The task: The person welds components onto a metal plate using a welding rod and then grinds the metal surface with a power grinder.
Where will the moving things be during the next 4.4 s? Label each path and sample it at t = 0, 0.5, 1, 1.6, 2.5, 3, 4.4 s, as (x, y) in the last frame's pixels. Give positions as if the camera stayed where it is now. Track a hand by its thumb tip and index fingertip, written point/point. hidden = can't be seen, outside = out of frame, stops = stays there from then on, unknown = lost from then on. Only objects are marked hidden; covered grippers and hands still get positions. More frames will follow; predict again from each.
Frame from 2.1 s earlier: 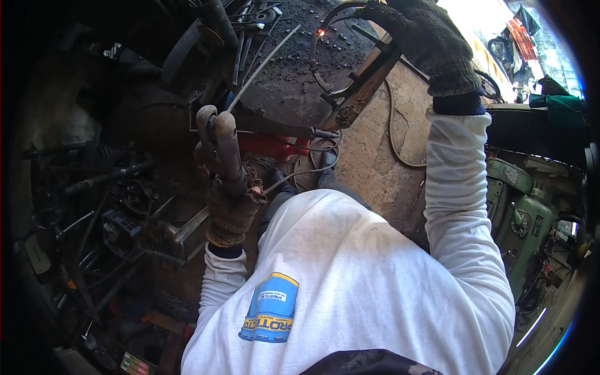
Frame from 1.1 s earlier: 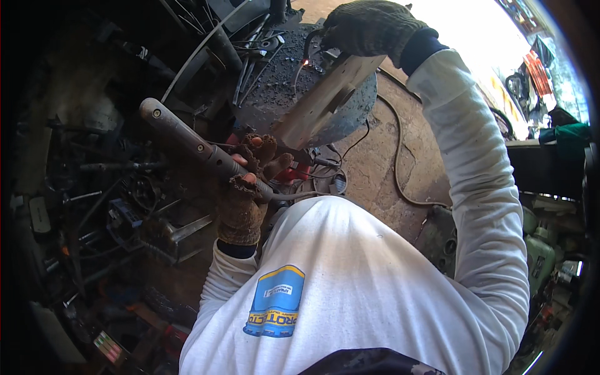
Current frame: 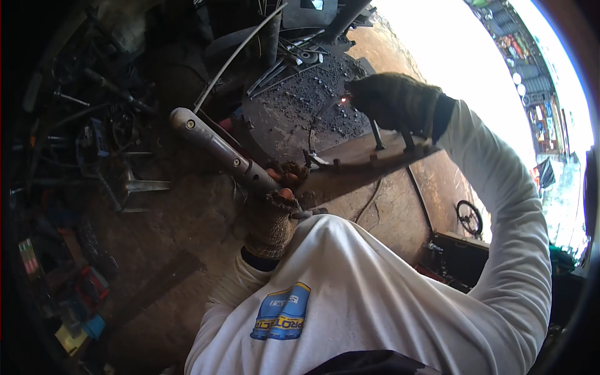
electrode holder with welding rod: (223, 153) (230, 159) (198, 233) (193, 238) (425, 125) (440, 162) (375, 199)
metal plate with welded ring: (361, 164) (357, 128) (324, 110) (320, 117) (296, 129) stops
left hand: (289, 195)/(275, 175) (300, 190)/(288, 172) (268, 223)/(245, 215) (270, 232)/(240, 220) (421, 150)/(417, 123) (355, 202)/(361, 183) (234, 146)/(222, 139)
right hand: (355, 101)/(354, 102) (411, 66)/(389, 72) (368, 85)/(365, 62) (353, 97)/(352, 76) (402, 166)/(403, 130) (428, 182)/(433, 164) (391, 210)/(371, 180)

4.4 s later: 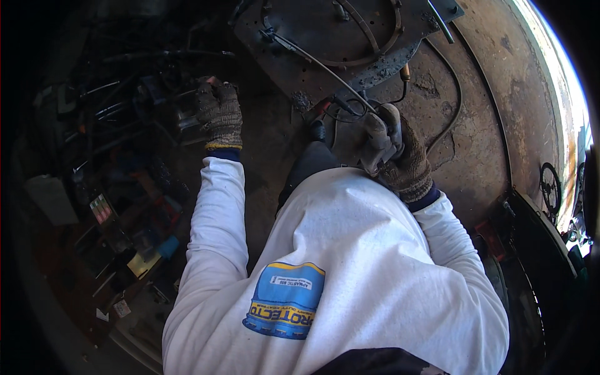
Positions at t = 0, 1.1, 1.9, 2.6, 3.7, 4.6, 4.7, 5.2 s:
electrode holder with welding rod: (380, 139) (333, 165) (310, 163) (309, 157) (305, 153) stops
long dark metal grounding rod: (178, 53) outside stops
left hand: (228, 84)/(216, 80) (235, 25)/(227, 23) (241, 24)/(237, 22) (242, 27)/(238, 24) stops
right hand: (397, 161)/(382, 109) (312, 179)/(342, 147) (296, 158)/(313, 148) (290, 151)/(314, 138) (284, 150)/(315, 135) (285, 148)/(312, 137) (289, 150)/(313, 136) (316, 149)/(313, 138)

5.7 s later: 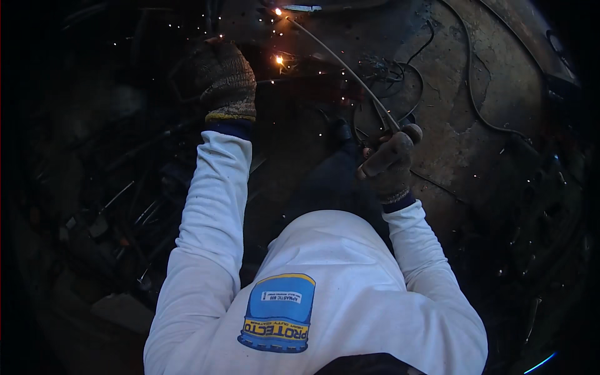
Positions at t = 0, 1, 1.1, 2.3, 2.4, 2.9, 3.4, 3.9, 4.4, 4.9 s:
electrode holder with welding rod: (388, 153) (381, 145) (382, 145) (380, 144) (382, 147) (379, 145) (379, 142) (386, 147) (455, 169) (502, 123)
left hand: (229, 51)/(223, 40) (226, 47)/(223, 44) (232, 50)/(226, 43) (223, 43)/(217, 43) (222, 45)/(217, 45) (224, 45)/(222, 46) (229, 48)/(224, 44) (234, 47)/(227, 43) (232, 43)/(224, 44) (219, 49)/(213, 57)
right hand: (362, 153)/(384, 127) (374, 143)/(376, 122) (396, 134)/(381, 121) (364, 143)/(374, 123) (367, 145)/(376, 122) (356, 147)/(370, 123) (368, 143)/(374, 122) (390, 136)/(382, 131) (424, 163)/(440, 153) (479, 121)/(491, 114)

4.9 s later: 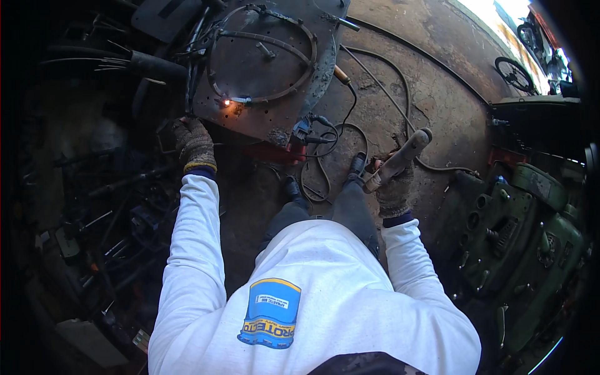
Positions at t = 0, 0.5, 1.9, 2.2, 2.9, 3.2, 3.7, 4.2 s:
electrode holder with welding rod: (400, 158) (410, 91) (366, 51) (368, 58) (363, 51) (362, 52) stops
metal plate with welded ring: (265, 64) (265, 64) (259, 82) (258, 83) (257, 83) (261, 71) (256, 85) (256, 83)
long dark metal grounding rod: (190, 82) (147, 168) hidden hidden hidden hidden hidden hidden
left hand: (191, 115)/(186, 120) (208, 127)/(200, 140) (208, 160)/(220, 164) (210, 161)/(219, 163) (211, 162)/(218, 163) (209, 150)/(219, 153) (214, 169)/(217, 168) (213, 162)/(217, 172)
right hand: (377, 162)/(391, 154) (394, 103)/(398, 89) (361, 58)/(358, 56) (365, 57)/(357, 59) (360, 48)/(355, 54) (358, 52)/(353, 56) (355, 68)/(352, 59) (359, 63)/(351, 59)

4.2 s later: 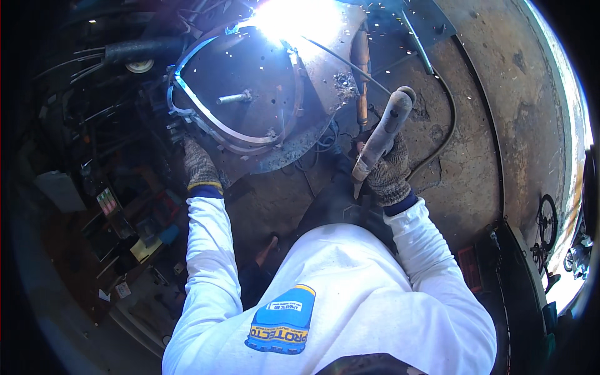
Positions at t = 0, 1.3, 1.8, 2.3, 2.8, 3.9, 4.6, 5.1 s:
left hand: (191, 133)/(197, 134) (189, 135)/(204, 130) (188, 139)/(191, 137) (190, 133)/(203, 125) (190, 134)/(199, 129) (188, 132)/(199, 129) (189, 131)/(201, 128) (189, 129)/(205, 123)
right hand: (370, 140)/(373, 121) (354, 147)/(369, 123) (355, 144)/(367, 120) (357, 145)/(373, 125) (352, 145)/(367, 123) stops

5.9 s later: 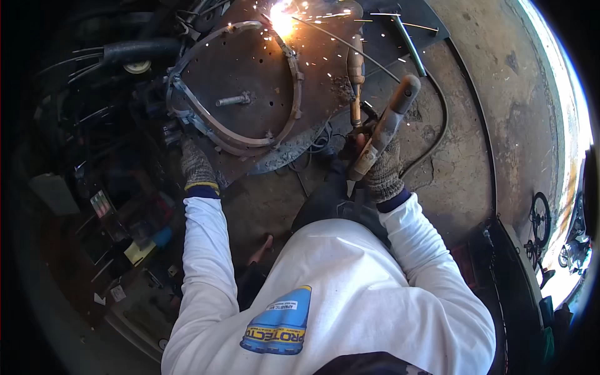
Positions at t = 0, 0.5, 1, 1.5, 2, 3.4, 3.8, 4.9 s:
electrode holder with welding rod: (385, 127) (465, 127) (508, 138) hidden (503, 77) (481, 48) (477, 49) (478, 43)
metal plate with welded ring: (251, 89) (268, 74) (284, 63) (280, 58) (269, 84) (252, 77) (261, 55) (267, 62)
left hand: (186, 131)/(198, 127) (192, 125)/(202, 124) (211, 110)/(207, 112) (216, 113)/(205, 113) (196, 156)/(198, 162) (307, 144)/(277, 117) (327, 82)/(291, 33) (284, 61)/(256, 67)
right hand: (365, 132)/(364, 127) (442, 136)/(448, 123) (490, 152)/(499, 132) (562, 115)/(553, 64) (499, 86)/(492, 61) (474, 56)/(468, 48) (466, 62)/(466, 52) (472, 53)/(466, 47)

